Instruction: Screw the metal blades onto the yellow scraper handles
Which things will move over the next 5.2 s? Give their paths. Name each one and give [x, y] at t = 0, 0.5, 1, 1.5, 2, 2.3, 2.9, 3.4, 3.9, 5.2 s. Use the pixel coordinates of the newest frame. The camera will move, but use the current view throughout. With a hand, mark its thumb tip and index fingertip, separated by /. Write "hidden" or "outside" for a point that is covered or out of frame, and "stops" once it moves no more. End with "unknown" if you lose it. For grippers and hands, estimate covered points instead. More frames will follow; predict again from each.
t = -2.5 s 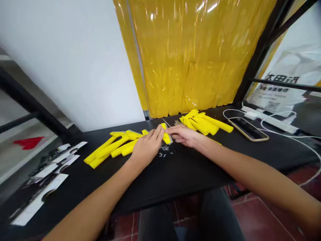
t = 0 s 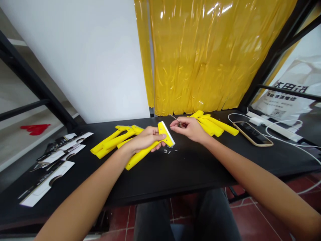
yellow scraper with metal blade: [152, 145] [155, 149] [156, 150] [155, 146] [167, 133] [167, 136] [142, 138] [146, 143] stops
small screwdriver: [178, 121] [176, 131] [174, 127] [171, 128] [177, 121] [174, 124] [177, 126] [185, 131] [186, 134] [185, 130]
left hand: [169, 137]/[166, 142] [172, 140]/[168, 145] [174, 142]/[169, 146] [171, 139]/[164, 144] [165, 138]/[169, 124] [161, 136]/[165, 128] [159, 126]/[156, 131] [161, 131]/[160, 134] [163, 132]/[162, 137] [159, 131]/[161, 135]
right hand: [171, 129]/[171, 128] [168, 134]/[165, 134] [167, 135]/[167, 131] [167, 135]/[170, 137] [169, 129]/[173, 130] [167, 130]/[173, 134] [179, 129]/[178, 128] [188, 130]/[188, 129] [189, 134]/[189, 134] [185, 127]/[185, 131]

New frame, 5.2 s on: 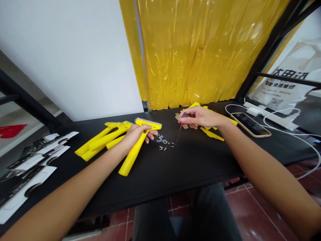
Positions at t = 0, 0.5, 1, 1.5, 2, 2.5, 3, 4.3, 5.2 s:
yellow scraper with metal blade: [140, 141] [140, 142] [140, 143] [141, 144] [142, 143] [142, 145] [137, 140] [134, 137] [134, 137]
small screwdriver: [181, 125] [179, 125] [178, 115] [175, 115] [175, 115] [173, 119] [170, 118] [167, 117] [166, 117]
left hand: [153, 127]/[155, 131] [153, 127]/[155, 131] [152, 129]/[154, 134] [153, 131]/[158, 141] [153, 131]/[157, 140] [153, 131]/[158, 139] [147, 127]/[149, 132] [144, 123]/[144, 132] [144, 123]/[142, 136]
right hand: [181, 122]/[180, 126] [179, 125]/[178, 127] [184, 108]/[181, 110] [180, 111]/[175, 112] [179, 112]/[176, 113] [173, 119]/[174, 119] [171, 121]/[174, 118] [170, 120]/[169, 115] [170, 117]/[170, 118]

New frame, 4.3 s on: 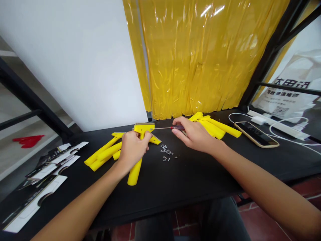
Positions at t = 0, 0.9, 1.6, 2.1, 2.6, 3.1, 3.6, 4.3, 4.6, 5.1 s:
yellow scraper with metal blade: [140, 147] [140, 147] [140, 147] [139, 145] [139, 143] [139, 141] [139, 140] [141, 147] stops
left hand: [149, 134]/[149, 142] [149, 134]/[148, 146] [149, 134]/[148, 146] [148, 132]/[149, 140] [147, 132]/[147, 140] [147, 132]/[146, 140] [147, 131]/[146, 139] [149, 130]/[154, 136] stops
right hand: [174, 131]/[173, 127] [174, 129]/[174, 129] [174, 131]/[174, 127] [173, 129]/[175, 133] [173, 129]/[174, 136] [170, 132]/[171, 132] [171, 132]/[170, 133] [175, 132]/[174, 132] stops

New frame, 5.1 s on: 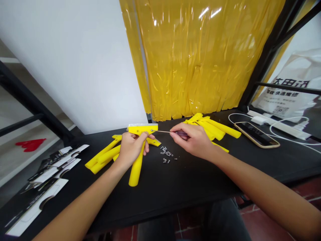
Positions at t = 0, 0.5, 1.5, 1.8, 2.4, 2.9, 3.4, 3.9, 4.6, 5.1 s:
yellow scraper with metal blade: [140, 149] [140, 148] [161, 148] [162, 149] [165, 146] [161, 147] [163, 149] stops
small screwdriver: [171, 132] [170, 133] [177, 140] hidden hidden hidden hidden hidden hidden hidden
left hand: [149, 132]/[154, 138] [149, 132]/[154, 137] [155, 148]/[165, 140] [158, 149]/[166, 141] [159, 151]/[167, 137] [166, 146]/[162, 146] [166, 148]/[163, 152] [168, 149]/[166, 151] [167, 147]/[165, 149] [166, 146]/[165, 148]
right hand: [173, 135]/[172, 135] [171, 136]/[172, 136] [164, 143]/[164, 142] [165, 144]/[167, 141] [164, 142]/[166, 141] [165, 145]/[163, 142] [171, 139]/[168, 144] [170, 144]/[168, 142] [167, 144]/[167, 140] [165, 142]/[165, 141]

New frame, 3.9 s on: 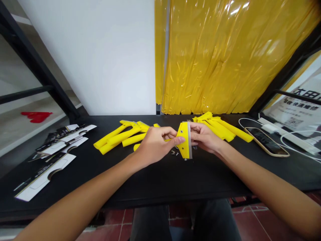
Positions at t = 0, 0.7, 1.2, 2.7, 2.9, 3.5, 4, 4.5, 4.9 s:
small screwdriver: hidden hidden hidden hidden hidden [196, 134] [195, 140] [194, 140] [194, 143]
left hand: [185, 140]/[179, 142] [184, 137]/[180, 140] [182, 137]/[179, 139] [180, 134]/[175, 137] [179, 135]/[174, 125] [178, 136]/[178, 127] [177, 132]/[175, 132] [173, 133]/[176, 131] [173, 134]/[177, 132]
right hand: [186, 135]/[182, 133] [183, 134]/[181, 131] [181, 132]/[178, 132] [181, 133]/[181, 136] [179, 132]/[180, 136] [180, 131]/[180, 135] [178, 132]/[180, 136] [177, 133]/[180, 138] [176, 134]/[178, 138]

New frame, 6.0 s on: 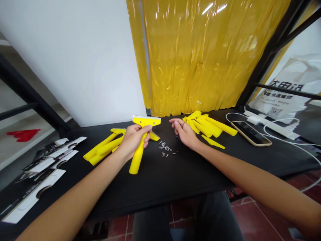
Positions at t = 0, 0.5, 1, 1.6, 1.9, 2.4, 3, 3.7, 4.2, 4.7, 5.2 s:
yellow scraper with metal blade: [142, 139] [141, 138] [139, 141] [140, 140] [142, 136] [141, 136] [139, 139] [139, 139] [140, 140] [138, 138] [139, 133]
small screwdriver: [181, 127] [177, 122] [166, 130] [166, 131] [169, 130] [169, 127] [169, 125] [170, 126] [170, 127] [169, 128] [169, 125]
left hand: [153, 126]/[151, 133] [152, 126]/[149, 132] [151, 128]/[146, 136] [152, 129]/[146, 136] [150, 129]/[146, 136] [151, 129]/[145, 138] [150, 128]/[145, 136] [150, 128]/[145, 136] [150, 129]/[145, 136] [149, 128]/[146, 134] [148, 126]/[144, 129]
right hand: [175, 122]/[169, 123] [174, 124]/[170, 122] [169, 135]/[163, 133] [169, 135]/[164, 133] [170, 133]/[167, 127] [170, 126]/[171, 128] [172, 127]/[172, 126] [172, 126]/[173, 131] [172, 127]/[173, 130] [170, 129]/[172, 129] [172, 128]/[172, 126]

